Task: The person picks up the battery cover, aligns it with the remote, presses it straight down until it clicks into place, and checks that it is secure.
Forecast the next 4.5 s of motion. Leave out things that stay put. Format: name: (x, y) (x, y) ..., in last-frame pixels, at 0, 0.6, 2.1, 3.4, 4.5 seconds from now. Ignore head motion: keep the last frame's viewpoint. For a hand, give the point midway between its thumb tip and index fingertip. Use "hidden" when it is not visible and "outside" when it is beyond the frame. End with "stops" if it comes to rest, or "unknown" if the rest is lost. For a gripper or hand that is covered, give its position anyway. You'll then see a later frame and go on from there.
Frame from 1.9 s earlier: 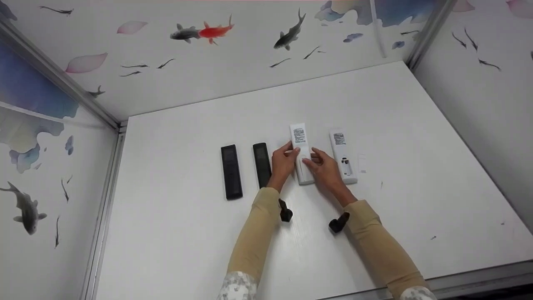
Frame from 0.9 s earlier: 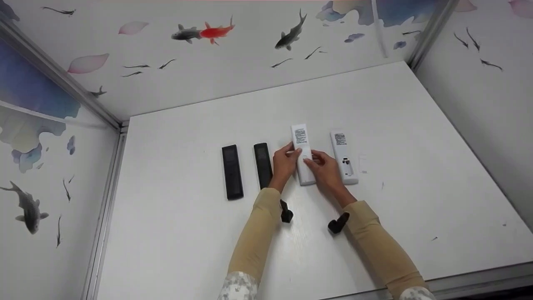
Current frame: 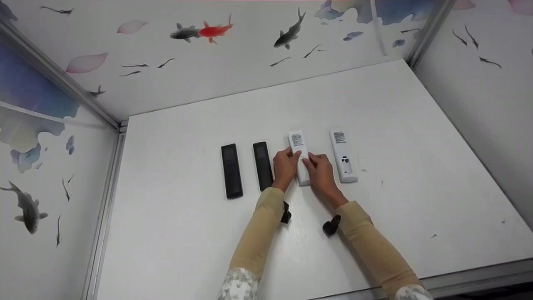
left hand: (302, 151) (298, 152) (335, 148) (347, 153) (343, 151)
right hand: (310, 156) (310, 158) (364, 164) (362, 163) (365, 168)

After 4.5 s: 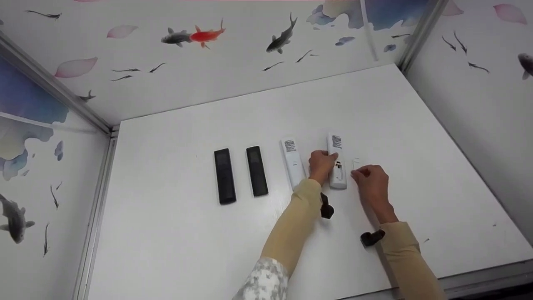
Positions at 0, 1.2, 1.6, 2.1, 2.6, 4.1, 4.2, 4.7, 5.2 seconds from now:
white battery cover: (356, 166) (356, 166) (351, 164) (344, 167) (342, 168) stops
right hand: (358, 172) (360, 165) (359, 158) (350, 158) stops

